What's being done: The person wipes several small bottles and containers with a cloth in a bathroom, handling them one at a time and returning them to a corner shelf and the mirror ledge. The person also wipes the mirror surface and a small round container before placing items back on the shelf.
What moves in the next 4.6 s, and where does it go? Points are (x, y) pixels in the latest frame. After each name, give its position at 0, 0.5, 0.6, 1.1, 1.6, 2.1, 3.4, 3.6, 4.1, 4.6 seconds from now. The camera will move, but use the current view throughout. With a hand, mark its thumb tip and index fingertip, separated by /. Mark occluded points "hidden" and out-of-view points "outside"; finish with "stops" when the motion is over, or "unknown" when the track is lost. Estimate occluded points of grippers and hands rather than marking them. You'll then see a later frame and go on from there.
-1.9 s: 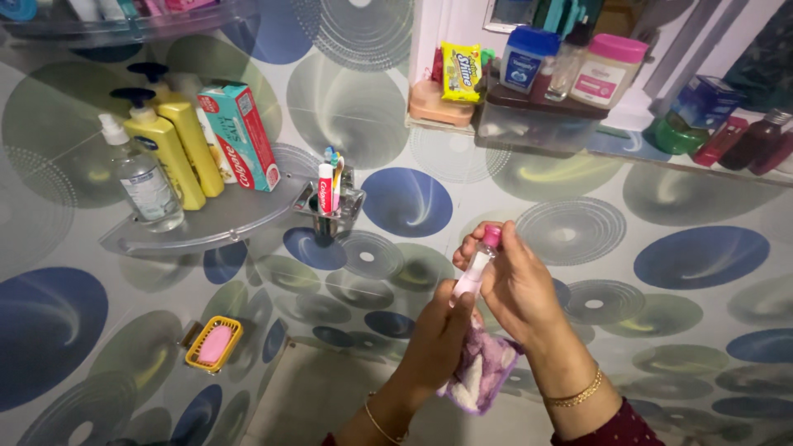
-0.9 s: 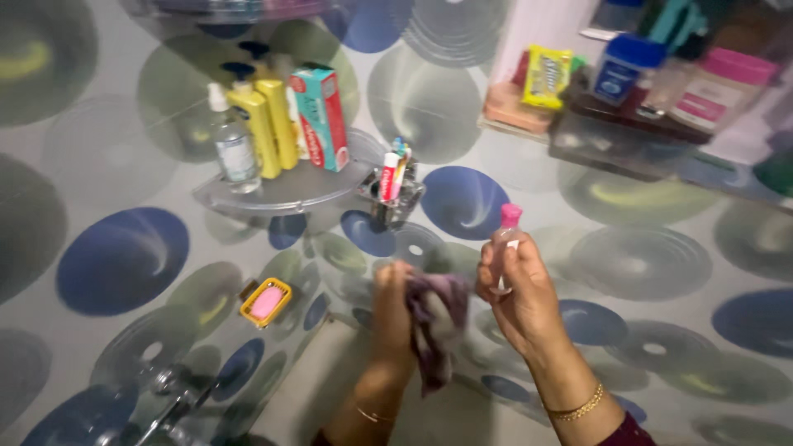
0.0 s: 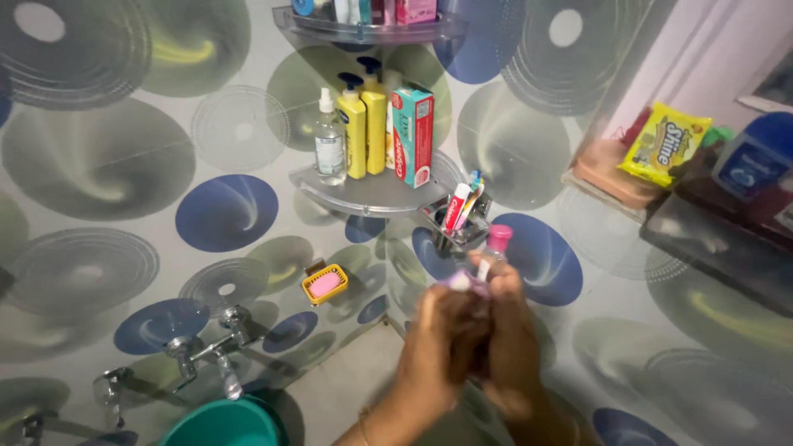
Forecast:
small clear bottle with pink cap: (491, 264) (478, 289) (474, 295) (468, 296) (462, 296) (462, 299) (466, 299) (473, 299) (473, 319) (475, 318)
purple and white cloth: (467, 304) (465, 330) (463, 331) (460, 350) (466, 362) (468, 361) (457, 371) (427, 374) (452, 366) (457, 374)
left hand: (475, 328)/(476, 299) (459, 320)/(454, 292) (458, 316)/(453, 297) (455, 342)/(444, 323) (467, 357)/(457, 334) (473, 365)/(466, 335) (460, 367)/(447, 344) (421, 345)/(414, 327) (473, 367)/(455, 336) (477, 374)/(457, 342)
right hand: (501, 290)/(477, 271) (482, 304)/(465, 265) (481, 309)/(456, 275) (479, 318)/(452, 284) (479, 315)/(447, 282) (481, 315)/(445, 290) (484, 312)/(452, 289) (491, 297)/(459, 271) (490, 313)/(450, 287) (497, 305)/(454, 287)

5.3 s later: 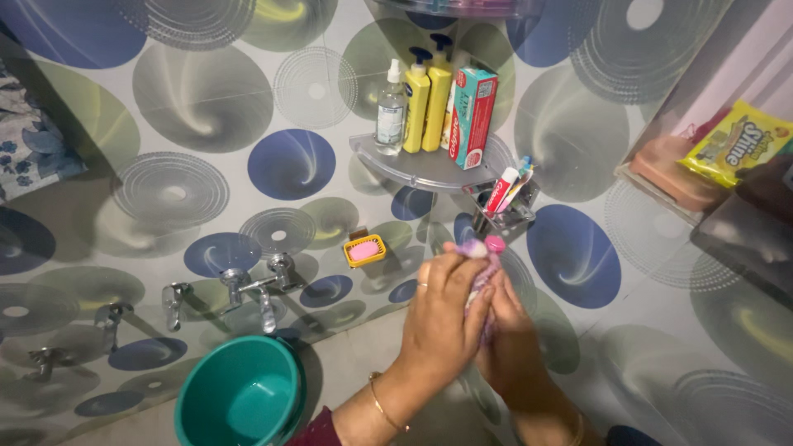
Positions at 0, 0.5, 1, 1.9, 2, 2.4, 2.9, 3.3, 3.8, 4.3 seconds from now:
small clear bottle with pink cap: (489, 269) (495, 279) (501, 262) (496, 261) (498, 259) (513, 273) (525, 276) (527, 272) (529, 277) (514, 278)
purple and white cloth: (480, 285) (470, 307) (476, 298) (483, 302) (482, 300) (494, 287) (504, 303) (506, 287) (504, 329) (502, 329)
left hand: (488, 295)/(481, 264) (488, 316)/(470, 280) (482, 322)/(476, 290) (481, 336)/(494, 304) (480, 337)/(488, 300) (502, 313)/(499, 286) (515, 306)/(507, 270) (516, 296)/(513, 254) (511, 327)/(509, 293) (511, 304)/(500, 286)
right hand: (497, 283)/(466, 252) (510, 272)/(476, 259) (511, 278)/(477, 260) (504, 271)/(473, 244) (509, 270)/(477, 244) (526, 275)/(492, 246) (553, 270)/(513, 237) (543, 277)/(521, 235) (553, 263)/(515, 238) (540, 269)/(517, 236)

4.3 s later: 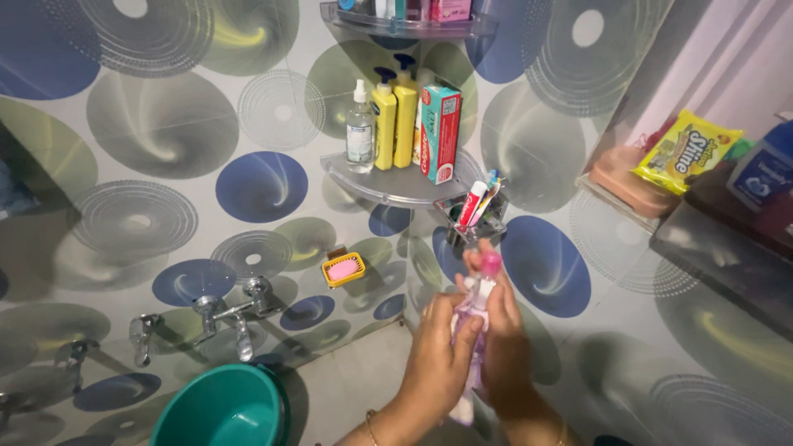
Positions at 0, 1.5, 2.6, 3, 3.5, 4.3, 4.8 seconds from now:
small clear bottle with pink cap: (481, 291) (414, 230) (490, 259) (488, 256) (491, 257) (484, 248) (486, 257)
purple and white cloth: (470, 344) (425, 286) (468, 285) (452, 307) (465, 316) (497, 271) (487, 278)
left hand: (476, 318)/(467, 301) (415, 250)/(412, 248) (473, 261)/(493, 256) (471, 246)/(495, 243) (482, 248)/(491, 259) (476, 250)/(495, 249) (468, 255)/(489, 251)
right hand: (504, 282)/(483, 249) (422, 297)/(431, 267) (478, 275)/(486, 252) (456, 316)/(454, 296) (464, 305)/(492, 286) (500, 273)/(509, 251) (489, 285)/(499, 256)

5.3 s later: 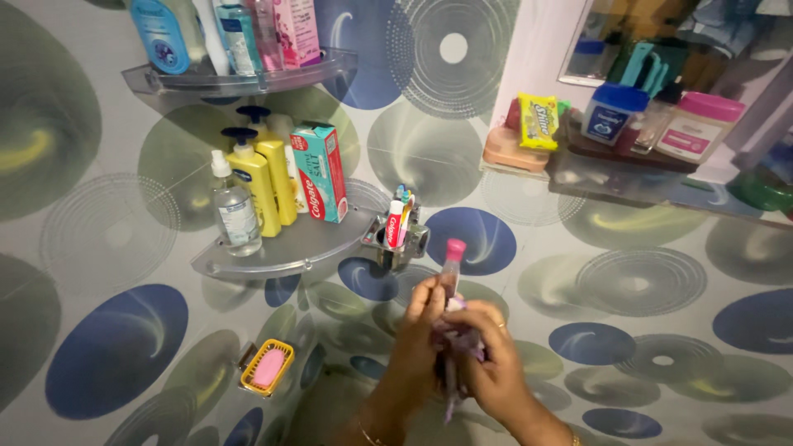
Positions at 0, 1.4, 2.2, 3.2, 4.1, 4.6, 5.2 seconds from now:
small clear bottle with pink cap: (450, 278) (392, 305) (422, 294) (421, 292) (380, 293) (408, 303) (365, 304)
purple and white cloth: (458, 348) (442, 353) (439, 314) (442, 318) (407, 367) (425, 287) (415, 332)
left hand: (434, 287)/(450, 278) (361, 301)/(392, 293) (413, 305)/(432, 304) (403, 289)/(419, 286) (356, 285)/(389, 274) (407, 308)/(417, 314) (361, 298)/(363, 268)
right hand: (464, 345)/(453, 320) (457, 351)/(441, 329) (446, 324)/(437, 302) (452, 335)/(451, 308) (423, 378)/(399, 346) (427, 307)/(422, 275) (397, 340)/(410, 318)

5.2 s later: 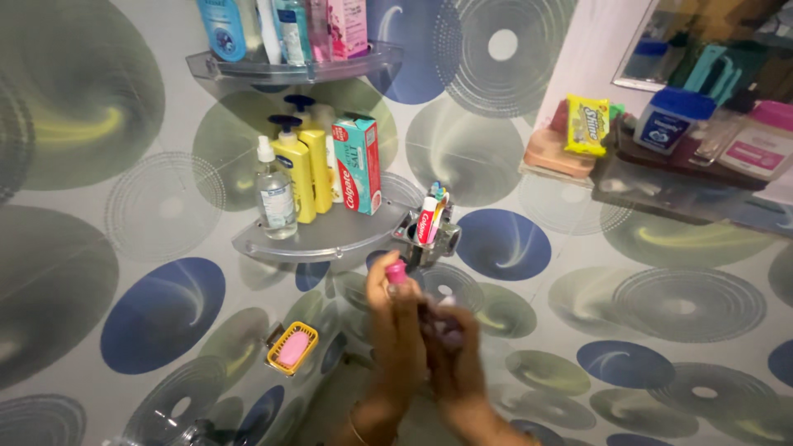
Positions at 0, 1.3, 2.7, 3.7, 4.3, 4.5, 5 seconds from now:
small clear bottle with pink cap: (399, 291) (453, 289) (444, 270) (421, 278) (402, 280) (426, 281) (428, 282)
purple and white cloth: (444, 327) (450, 374) (470, 372) (421, 302) (436, 325) (437, 304) (446, 308)
left hand: (396, 285)/(399, 257) (467, 286)/(460, 260) (446, 283)/(455, 262) (406, 293)/(429, 279) (384, 280)/(409, 260) (408, 288)/(439, 279) (422, 291)/(443, 274)
right hand: (426, 333)/(440, 312) (473, 304)/(444, 304) (466, 303)/(453, 321) (423, 316)/(419, 292) (438, 330)/(434, 312) (441, 319)/(439, 289) (446, 313)/(448, 288)

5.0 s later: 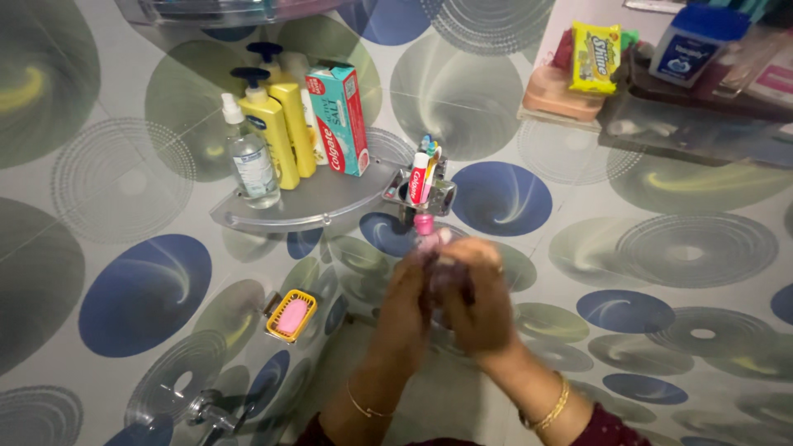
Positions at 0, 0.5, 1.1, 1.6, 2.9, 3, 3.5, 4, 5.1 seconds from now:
small clear bottle with pink cap: (425, 247) (417, 240) (417, 246) (413, 256) (416, 260) (408, 261) (389, 264) (385, 274) (384, 255)
purple and white cloth: (446, 274) (437, 267) (433, 275) (405, 286) (438, 281) (435, 286) (417, 313) (409, 349) (395, 311)
left hand: (419, 256)/(440, 237) (399, 248)/(427, 234) (399, 262)/(426, 244) (396, 268)/(410, 244) (416, 269)/(406, 266) (406, 267)/(396, 265) (366, 254)/(387, 252) (362, 257)/(386, 258) (364, 247)/(394, 240)
right hand: (446, 279)/(448, 252) (443, 280)/(442, 243) (439, 296)/(435, 257) (422, 310)/(405, 276) (431, 268)/(431, 238) (427, 286)/(424, 252) (411, 314)/(407, 277) (425, 358)/(394, 339) (405, 328)/(391, 296)

